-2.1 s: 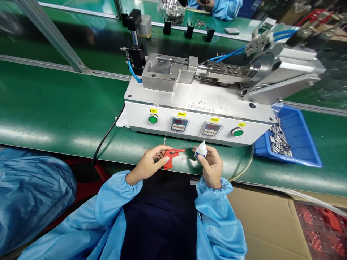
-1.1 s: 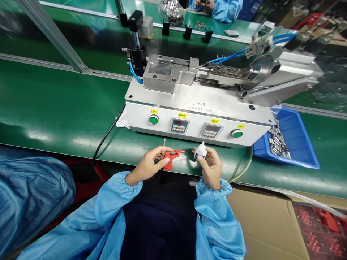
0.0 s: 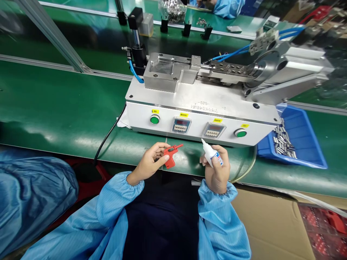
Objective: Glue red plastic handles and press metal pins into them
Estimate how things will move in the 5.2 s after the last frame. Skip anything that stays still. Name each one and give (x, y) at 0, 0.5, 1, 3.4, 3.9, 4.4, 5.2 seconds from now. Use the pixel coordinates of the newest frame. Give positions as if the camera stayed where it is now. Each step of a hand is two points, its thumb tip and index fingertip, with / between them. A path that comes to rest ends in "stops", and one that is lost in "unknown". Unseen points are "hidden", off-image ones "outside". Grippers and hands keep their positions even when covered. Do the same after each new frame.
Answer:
red plastic handle: (170, 154) (169, 154) (168, 155) (171, 163) (172, 159) (171, 160) (170, 164)
white glue bottle: (212, 155) (209, 158) (206, 158) (209, 160) stops
left hand: (170, 155)/(169, 148) (169, 154)/(170, 149) (169, 155)/(171, 150) (173, 161)/(168, 154) (173, 157)/(173, 151) (172, 159)/(173, 153) (170, 161)/(171, 156)
right hand: (212, 154)/(211, 146) (207, 155)/(205, 150) (201, 152)/(201, 151) unknown

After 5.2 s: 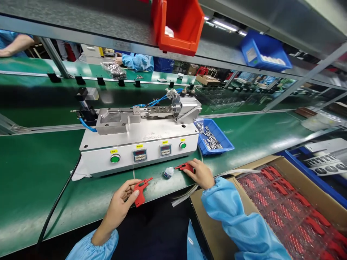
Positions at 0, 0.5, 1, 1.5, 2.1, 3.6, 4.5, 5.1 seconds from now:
red plastic handle: (140, 191) (140, 190) (141, 189) (143, 182) (144, 182) (116, 110) (109, 113) (109, 113)
small metal pin: hidden hidden (208, 133) (126, 111) (126, 105) hidden hidden hidden
left hand: (138, 188)/(140, 182) (138, 187)/(138, 181) (139, 186)/(141, 180) (142, 180)/(145, 175) (143, 181)/(147, 176) (113, 109)/(113, 109) (107, 127)/(109, 128) (112, 154)/(110, 157)
right hand: (184, 167)/(185, 164) (201, 137)/(204, 139) (204, 134)/(205, 133) (126, 107)/(127, 108) (131, 104)/(126, 108) (163, 128)/(157, 130) (176, 140)/(171, 141) (182, 140)/(183, 140)

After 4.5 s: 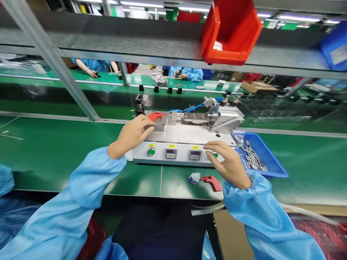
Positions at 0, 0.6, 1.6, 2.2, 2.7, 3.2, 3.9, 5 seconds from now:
white glue bottle: (194, 178) (194, 178) (194, 178) (194, 178) (193, 178) (193, 178) (193, 179) (187, 178)
red plastic handle: (213, 182) (213, 182) (207, 193) (156, 182) (160, 185) stops
left hand: (152, 128)/(153, 129) (150, 150)/(148, 152) (162, 191)/(166, 188) (159, 182)/(158, 183) (162, 186)/(164, 184) stops
right hand: (210, 151)/(204, 150) (216, 153)/(216, 153) (205, 193)/(202, 188) (197, 184)/(202, 174) (191, 179)/(191, 176) (191, 179)/(191, 175) (191, 179)/(191, 176) (183, 179)/(185, 176)

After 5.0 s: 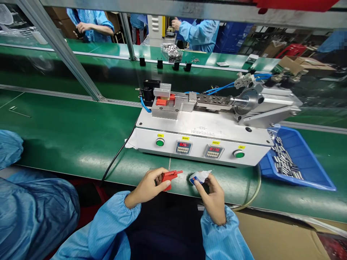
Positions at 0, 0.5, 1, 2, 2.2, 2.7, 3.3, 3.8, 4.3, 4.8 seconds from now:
white glue bottle: (200, 177) (202, 178) (200, 178) (185, 182) (188, 180) (201, 181) stops
red plastic handle: (169, 178) (169, 178) (163, 172) (163, 174) (164, 174) (162, 180) (164, 179) (166, 180) (169, 175) (169, 176)
small metal pin: hidden hidden hidden hidden hidden hidden hidden (273, 144) (182, 92) (182, 93)
left hand: (170, 180)/(171, 179) (170, 180)/(171, 178) (165, 173)/(164, 171) (166, 175)/(167, 172) (166, 176)/(166, 173) (163, 182)/(161, 176) (165, 181)/(165, 176) (167, 180)/(168, 178) (170, 178)/(170, 177) (170, 179)/(171, 178)
right hand: (195, 178)/(196, 173) (198, 178)/(199, 173) (197, 179)/(197, 172) (180, 182)/(178, 180) (186, 180)/(184, 175) (230, 188)/(228, 176) (270, 156)/(273, 156) (269, 147)/(270, 141) (186, 94)/(180, 91) (186, 95)/(180, 94)

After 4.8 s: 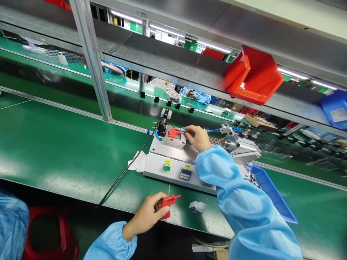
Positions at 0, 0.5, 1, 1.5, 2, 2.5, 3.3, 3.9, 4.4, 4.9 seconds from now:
right hand: (187, 133)/(182, 131) (186, 132)/(181, 132) (186, 132)/(182, 132) (187, 132)/(182, 130) (188, 131)/(186, 130) (188, 132)/(185, 130) (187, 132)/(184, 131) (187, 132)/(184, 131) (188, 132)/(185, 132) (190, 130)/(192, 128)

